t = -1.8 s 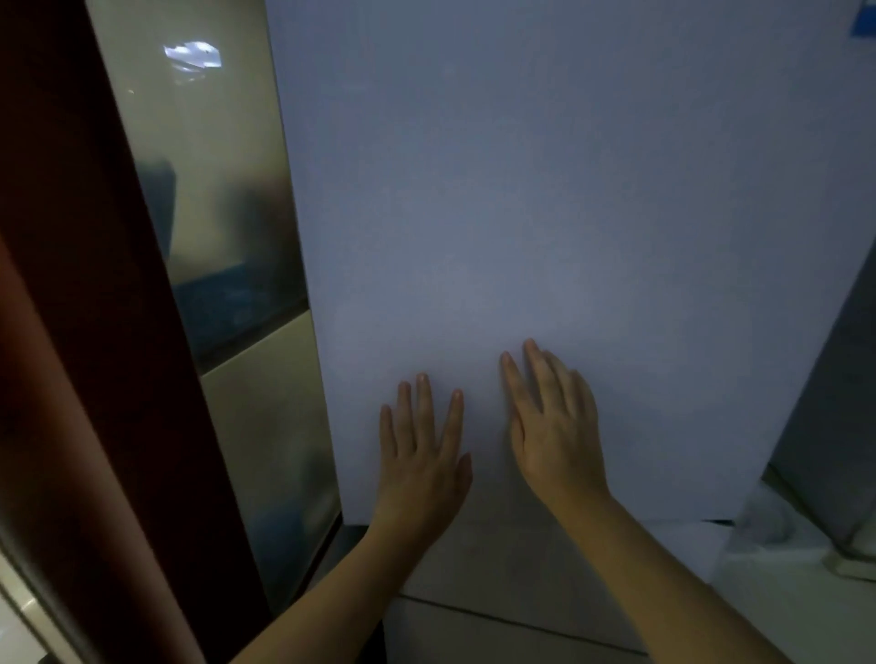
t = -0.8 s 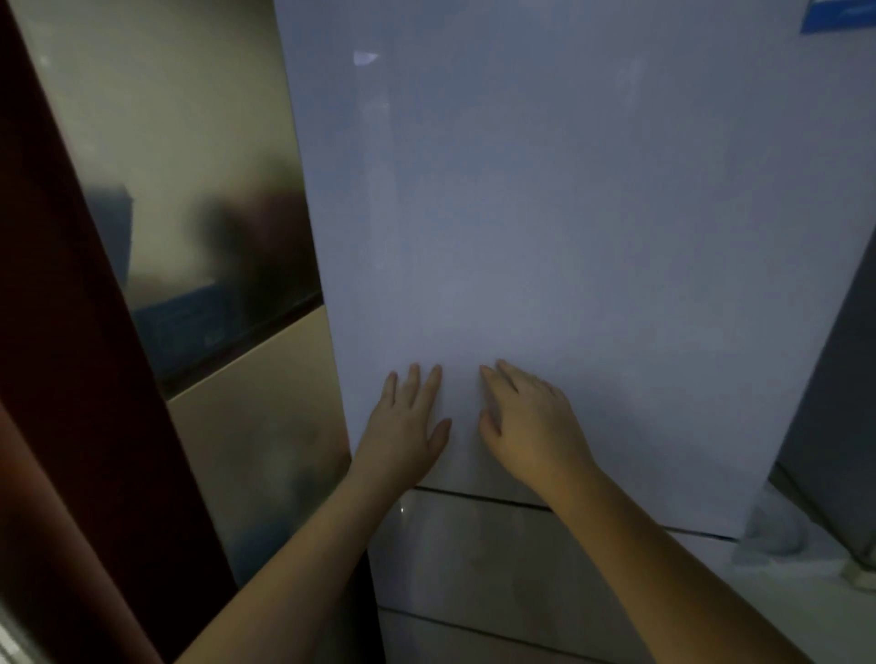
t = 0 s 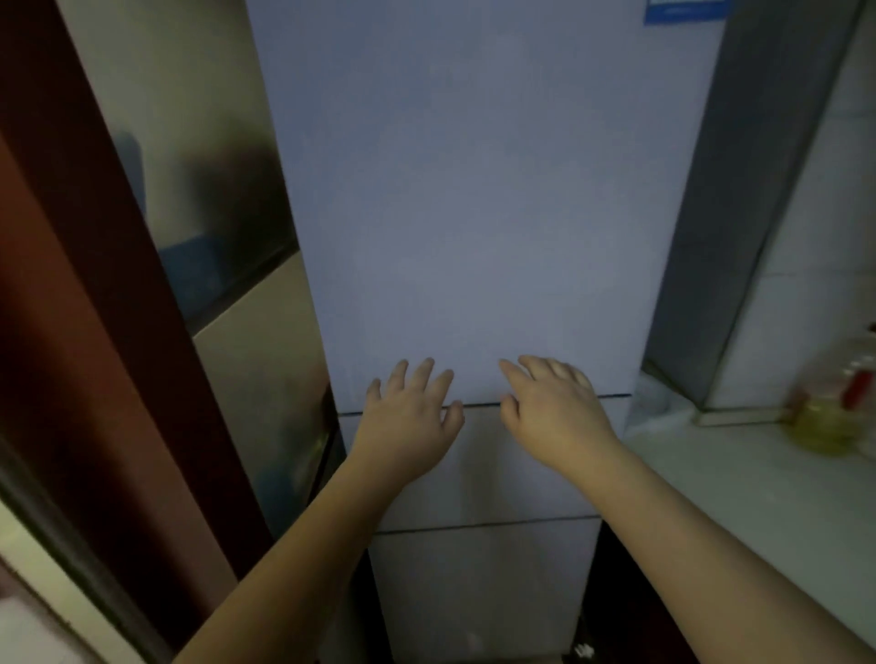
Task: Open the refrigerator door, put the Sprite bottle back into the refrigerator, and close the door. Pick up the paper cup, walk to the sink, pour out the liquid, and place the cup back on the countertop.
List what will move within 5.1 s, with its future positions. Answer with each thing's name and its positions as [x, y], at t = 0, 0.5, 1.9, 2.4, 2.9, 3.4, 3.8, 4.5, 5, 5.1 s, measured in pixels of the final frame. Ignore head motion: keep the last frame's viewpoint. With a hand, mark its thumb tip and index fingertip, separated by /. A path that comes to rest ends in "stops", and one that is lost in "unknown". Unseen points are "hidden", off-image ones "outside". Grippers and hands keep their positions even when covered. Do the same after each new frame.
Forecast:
left hand: [457, 398]/[448, 362] [606, 471]/[595, 418] unknown
right hand: [505, 392]/[502, 354] [688, 506]/[685, 458] unknown

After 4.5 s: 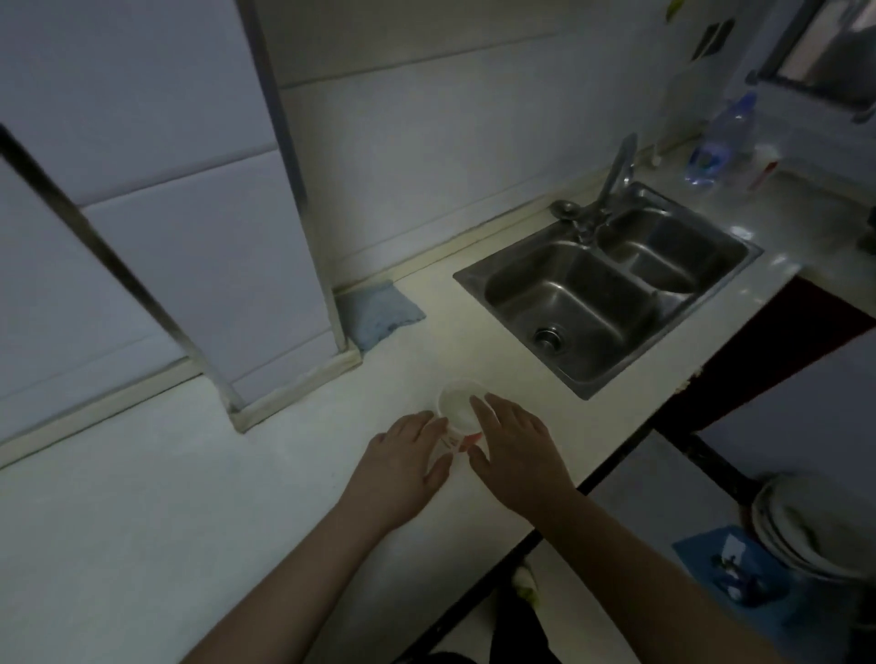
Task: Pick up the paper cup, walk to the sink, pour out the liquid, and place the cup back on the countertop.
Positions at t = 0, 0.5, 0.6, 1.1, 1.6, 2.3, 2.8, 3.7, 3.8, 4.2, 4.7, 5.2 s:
red and white paper cup: [461, 412] [461, 412] [459, 412] [463, 409] [464, 410] [473, 400] [476, 399] [475, 399] [475, 399] [471, 402] [484, 388] [569, 335]
left hand: [448, 457]/[442, 423] [438, 430]/[425, 418] [437, 436]/[433, 426] [428, 448]/[441, 442] [421, 454]/[436, 444] [435, 451]/[449, 449] [440, 448]/[459, 451] [472, 418]/[488, 418] [471, 417]/[486, 418] [468, 422]/[473, 415] [477, 414]/[488, 413] [549, 354]/[556, 359]
right hand: [467, 443]/[476, 398] [467, 446]/[448, 370] [471, 445]/[447, 369] [475, 441]/[446, 367] [471, 439]/[448, 364] [479, 430]/[461, 357] [481, 427]/[465, 351] [497, 430]/[469, 350] [495, 432]/[469, 353] [491, 438]/[472, 356] [490, 432]/[495, 344] [573, 361]/[589, 291]

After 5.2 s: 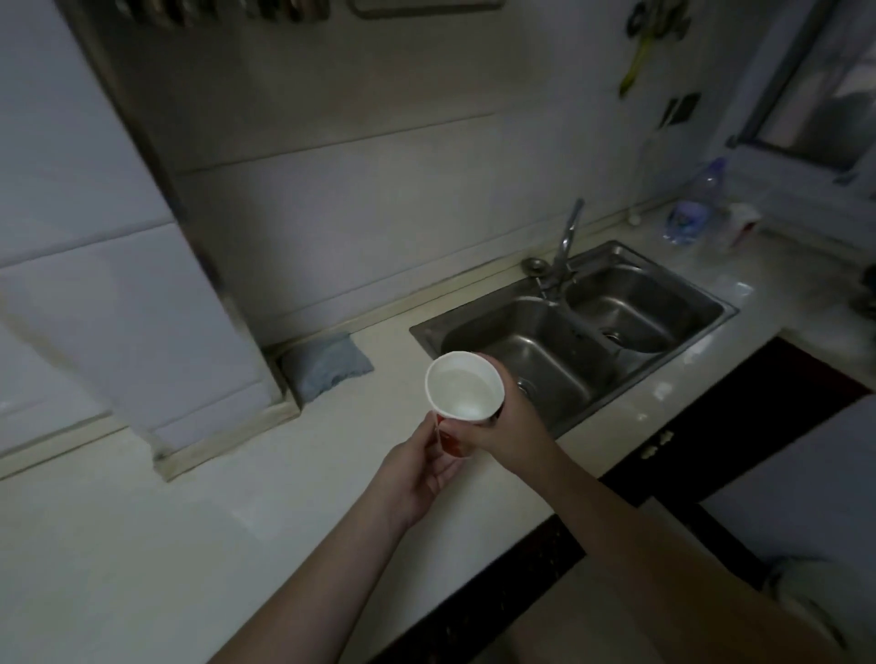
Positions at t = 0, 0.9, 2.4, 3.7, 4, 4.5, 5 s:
red and white paper cup: [464, 397] [849, 332] [786, 234] [731, 252] stops
left hand: [442, 416]/[456, 421] [809, 333]/[819, 365] [768, 247]/[779, 251] [712, 262]/[722, 259] [710, 262]/[719, 262] [732, 259]/[714, 259] [709, 281]/[676, 279]
right hand: [440, 427]/[468, 355] [858, 325]/outside [792, 231]/[795, 212] [728, 258]/[736, 240] [727, 265]/[736, 245] [751, 266]/[750, 269] [722, 282]/[702, 264]

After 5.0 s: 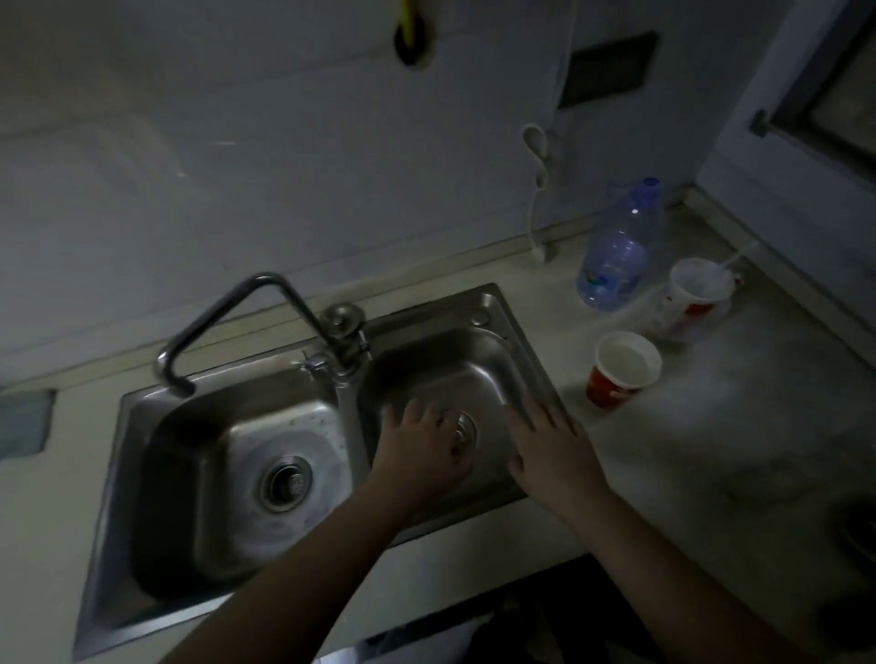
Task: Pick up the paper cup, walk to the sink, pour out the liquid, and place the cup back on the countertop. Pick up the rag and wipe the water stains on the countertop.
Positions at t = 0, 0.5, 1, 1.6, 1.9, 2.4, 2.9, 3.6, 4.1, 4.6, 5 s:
blue-grey rag: [23, 423] [23, 423] [23, 423] [23, 423] [23, 423] [23, 423] [23, 423] [20, 424] [22, 433] [8, 475] outside
left hand: [473, 447]/[455, 414] [257, 574]/[240, 515] outside outside outside outside outside outside outside outside outside
right hand: [510, 449]/[503, 400] [282, 542]/[286, 484] outside outside outside outside outside [2, 439]/[5, 406] outside/[9, 423] outside outside

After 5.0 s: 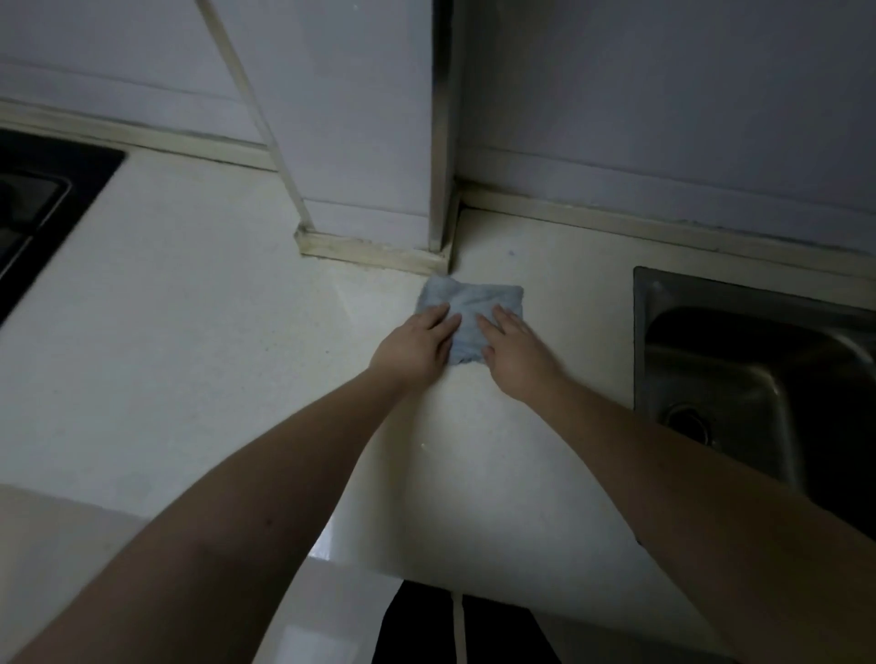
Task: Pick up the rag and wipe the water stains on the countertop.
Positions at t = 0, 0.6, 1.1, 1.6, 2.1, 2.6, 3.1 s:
blue-grey rag: [468, 318] [389, 363] [383, 408] [400, 419] [455, 428] [514, 431] [564, 428]
left hand: [451, 338]/[454, 312] [379, 406]/[368, 382] [396, 466]/[382, 434] [416, 499]/[404, 455] [477, 502]/[468, 462] [535, 509]/[529, 475] [580, 496]/[575, 471]
right hand: [484, 343]/[482, 309] [387, 366]/[420, 339] [370, 370]/[396, 371] [412, 392]/[422, 382] [476, 399]/[462, 398] [528, 404]/[515, 395] [586, 407]/[571, 398]

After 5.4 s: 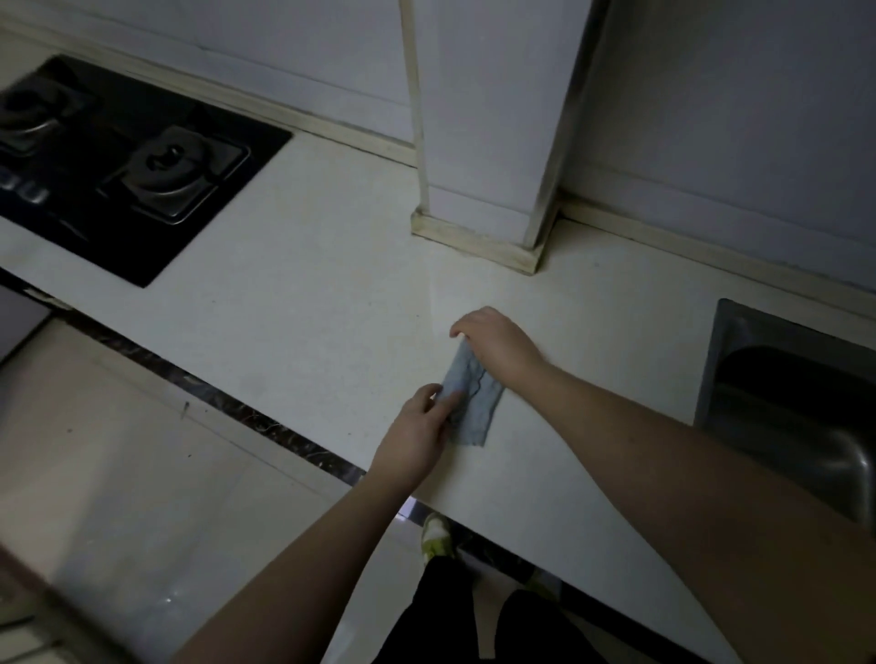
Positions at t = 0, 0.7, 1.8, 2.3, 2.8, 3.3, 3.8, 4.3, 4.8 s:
blue-grey rag: [474, 390] [467, 390] [673, 434] [692, 448] [636, 457] [551, 446] [547, 489] [537, 528] [568, 380]
left hand: [447, 420]/[459, 392] [444, 448]/[445, 420] [660, 480]/[652, 471] [671, 496]/[680, 479] [601, 458]/[601, 456] [526, 433]/[540, 410] [506, 470]/[526, 454] [486, 542]/[513, 498] [538, 382]/[543, 365]
right hand: [474, 347]/[454, 335] [453, 379]/[465, 351] [680, 427]/[659, 401] [692, 470]/[699, 438] [657, 457]/[670, 461] [563, 466]/[571, 453] [561, 508]/[560, 488] [558, 543]/[561, 527] [587, 411]/[582, 385]

